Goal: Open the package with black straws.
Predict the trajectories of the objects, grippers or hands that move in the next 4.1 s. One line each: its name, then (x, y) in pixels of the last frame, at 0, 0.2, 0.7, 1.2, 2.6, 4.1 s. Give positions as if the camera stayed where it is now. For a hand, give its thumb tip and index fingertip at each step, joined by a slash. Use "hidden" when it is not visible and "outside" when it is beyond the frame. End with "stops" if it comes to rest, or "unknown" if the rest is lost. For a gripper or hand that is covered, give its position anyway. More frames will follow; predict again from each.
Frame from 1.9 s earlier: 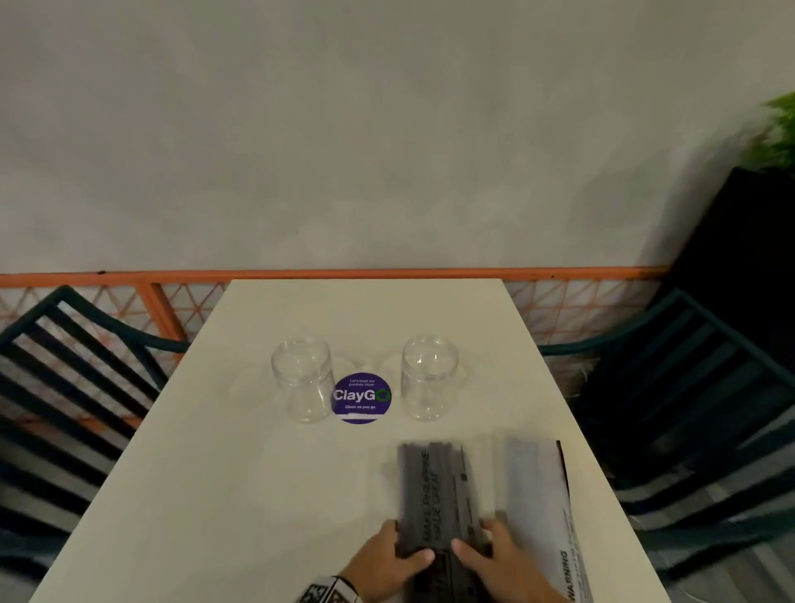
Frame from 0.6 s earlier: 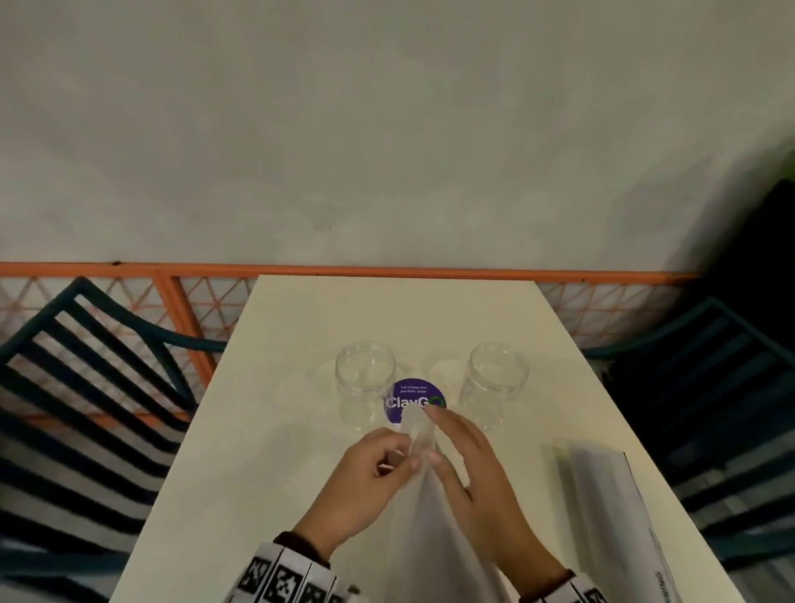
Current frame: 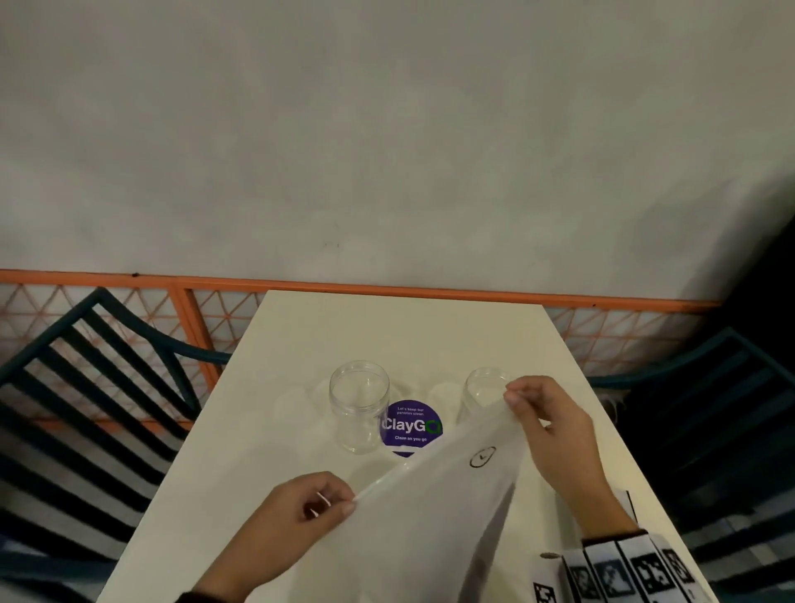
frosted plastic bag with black lettering: (429, 522) (426, 512) (466, 519) (446, 517) (410, 452) (409, 482)
bundle of black straws: (487, 553) (482, 543) (468, 540) (459, 535) (412, 497) (405, 514)
left hand: (354, 507)/(355, 510) (330, 492)/(339, 492) (488, 450)/(473, 437) (441, 449)/(435, 434) (364, 449)/(370, 421) (338, 452)/(353, 446)
right hand: (506, 394)/(508, 394) (529, 395)/(529, 388) (472, 447)/(470, 447) (489, 434)/(488, 431) (479, 425)/(483, 414) (494, 439)/(490, 431)

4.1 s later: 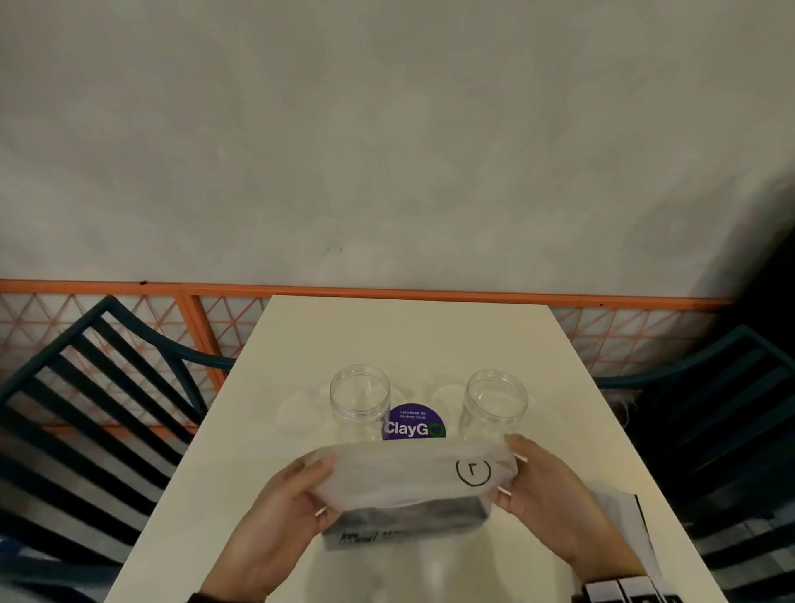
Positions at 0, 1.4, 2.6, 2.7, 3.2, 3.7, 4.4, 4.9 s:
frosted plastic bag with black lettering: (410, 487) (407, 511) (411, 522) (411, 521) (403, 529) (412, 533) (399, 530) (396, 532)
bundle of black straws: (405, 520) (408, 536) (411, 529) (411, 526) (409, 529) (411, 528) (397, 512) (396, 515)
left hand: (334, 457)/(350, 451) (324, 497)/(321, 484) (348, 513)/(321, 490) (332, 511)/(303, 498) (323, 515)/(330, 521) (360, 521)/(351, 529) (326, 491)/(341, 479) (317, 509)/(358, 494)
right hand: (493, 444)/(490, 435) (485, 478)/(488, 471) (496, 490)/(497, 486) (497, 496)/(496, 491) (476, 506)/(499, 500) (489, 517)/(498, 505) (450, 502)/(432, 492) (467, 502)/(451, 502)

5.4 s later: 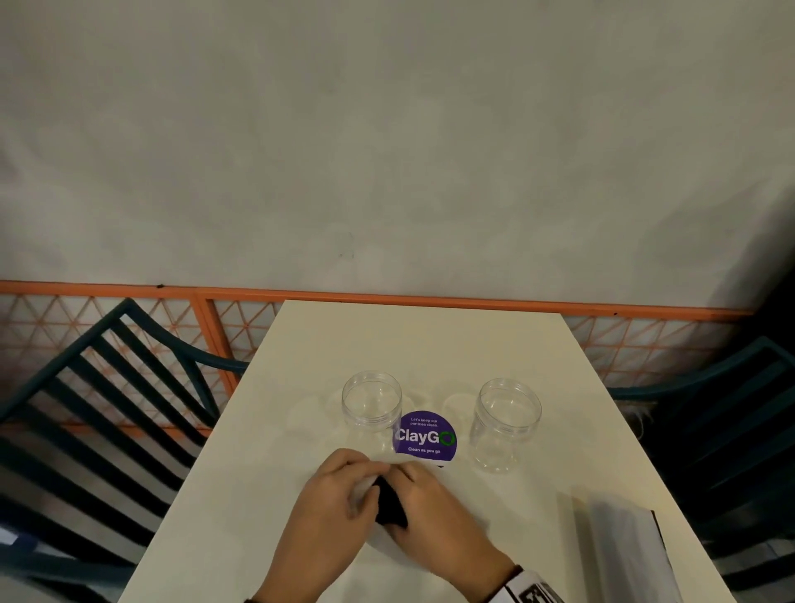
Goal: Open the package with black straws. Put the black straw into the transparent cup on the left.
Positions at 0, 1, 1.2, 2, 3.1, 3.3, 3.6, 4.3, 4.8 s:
frosted plastic bag with black lettering: (383, 537) (417, 529) (419, 531) (411, 531) (408, 532) (413, 529) (407, 533) (389, 534) (376, 529)
bundle of black straws: (390, 504) (416, 523) (419, 525) (425, 518) (450, 509) (453, 509) (449, 511) (435, 507) (421, 501)
left hand: (376, 486)/(397, 469) (352, 485)/(351, 493) (352, 486)/(353, 483) (362, 495)/(361, 492) (366, 479)/(376, 485) (382, 486)/(387, 476) (374, 482)/(378, 481) (383, 488)/(391, 481) (356, 476)/(366, 484)
right hand: (369, 504)/(364, 461) (437, 504)/(430, 477) (444, 498)/(437, 485) (437, 515)/(427, 490) (427, 508)/(429, 488) (429, 510)/(430, 472) (424, 518)/(425, 472) (414, 545)/(429, 458) (395, 555)/(416, 446)

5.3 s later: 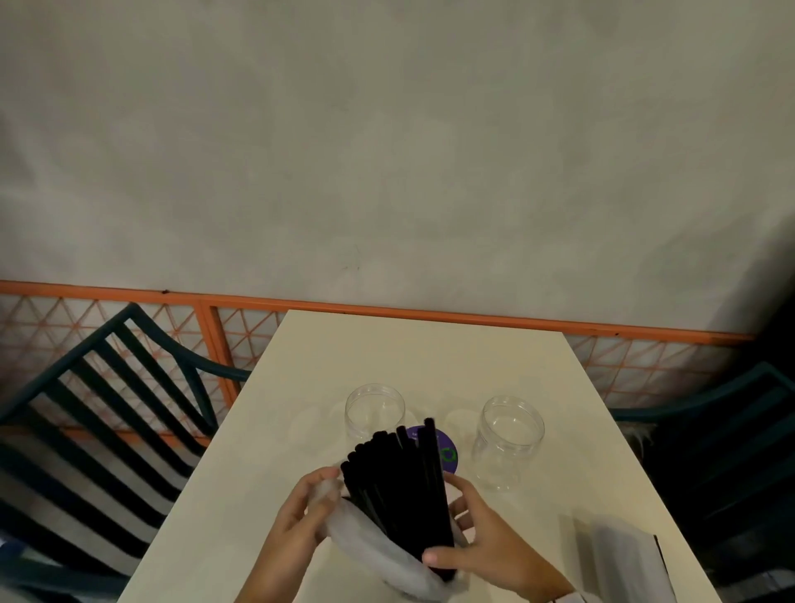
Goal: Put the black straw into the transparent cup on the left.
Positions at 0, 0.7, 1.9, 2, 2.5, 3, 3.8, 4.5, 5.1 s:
frosted plastic bag with black lettering: (379, 553) (399, 544) (400, 511) (410, 514) (412, 523) (422, 539) (441, 553) (460, 396) (430, 327)
bundle of black straws: (402, 504) (387, 493) (398, 455) (403, 455) (404, 458) (422, 477) (417, 436) (411, 391) (402, 368)
left hand: (346, 492)/(347, 476) (354, 507)/(334, 482) (394, 509)/(373, 494) (407, 518)/(383, 500) (402, 526)/(390, 523) (409, 541)/(403, 534) (458, 480)/(462, 470) (365, 382)/(372, 343) (417, 418)/(356, 378)
right hand: (421, 562)/(436, 468) (445, 528)/(441, 514) (414, 534)/(434, 505) (425, 520)/(440, 499) (415, 559)/(428, 494) (439, 556)/(439, 515) (440, 567)/(432, 533) (468, 403)/(461, 377) (423, 353)/(412, 342)

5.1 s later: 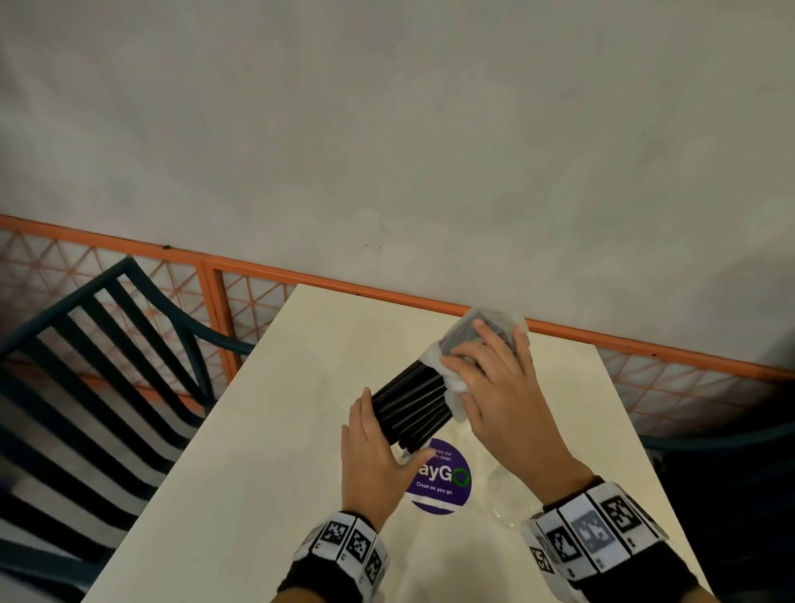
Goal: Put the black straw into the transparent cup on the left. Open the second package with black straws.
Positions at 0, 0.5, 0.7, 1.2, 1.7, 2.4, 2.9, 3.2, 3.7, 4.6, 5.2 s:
frosted plastic bag with black lettering: (472, 348) (461, 333) (460, 329) (434, 333) (416, 371) (442, 297) (426, 489) (383, 588) outside outside outside
bundle of black straws: (429, 389) (424, 388) (423, 385) (407, 400) (402, 422) stops
left hand: (439, 450)/(370, 389) (428, 447)/(379, 393) (423, 445)/(378, 396) (424, 446)/(371, 398) (392, 433)/(343, 363) (369, 361)/(378, 333) (350, 449)/(345, 456) (279, 578)/outside outside outside outside
right hand: (461, 381)/(446, 361) (452, 385)/(430, 360) (449, 385)/(427, 362) (417, 404)/(397, 383) (425, 448)/(423, 375) (487, 356)/(480, 340) (468, 475)/(490, 485) (440, 551)/(449, 540) outside outside outside

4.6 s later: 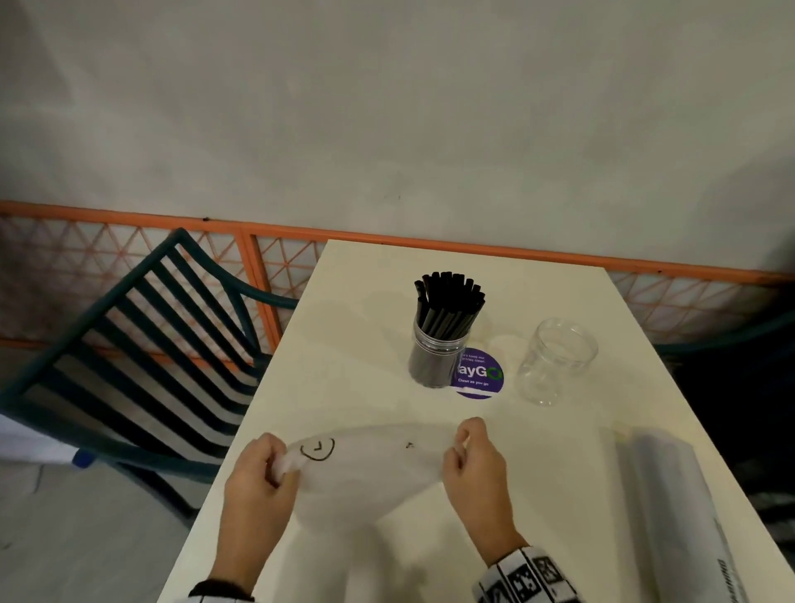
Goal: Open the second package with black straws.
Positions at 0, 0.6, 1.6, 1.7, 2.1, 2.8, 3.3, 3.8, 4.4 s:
black-zipper bag of black straws: (681, 520) (681, 520) (681, 520) (681, 520) (681, 520) (626, 517) (619, 508) (629, 485) (715, 445)
left hand: (291, 470)/(285, 475) (312, 468)/(296, 473) (357, 502)/(349, 499) (348, 517)/(341, 495) (367, 491)/(380, 459) (531, 474)/(511, 450) (512, 473)/(522, 477) (505, 424)/(519, 423) (653, 332)/(643, 320)
right hand: (457, 450)/(454, 446) (434, 466)/(446, 463) (378, 513)/(383, 519) (379, 537)/(386, 526) (568, 464)/(563, 451) (608, 549)/(591, 477) (601, 540)/(576, 467) (682, 455)/(680, 457) (739, 375)/(745, 371)

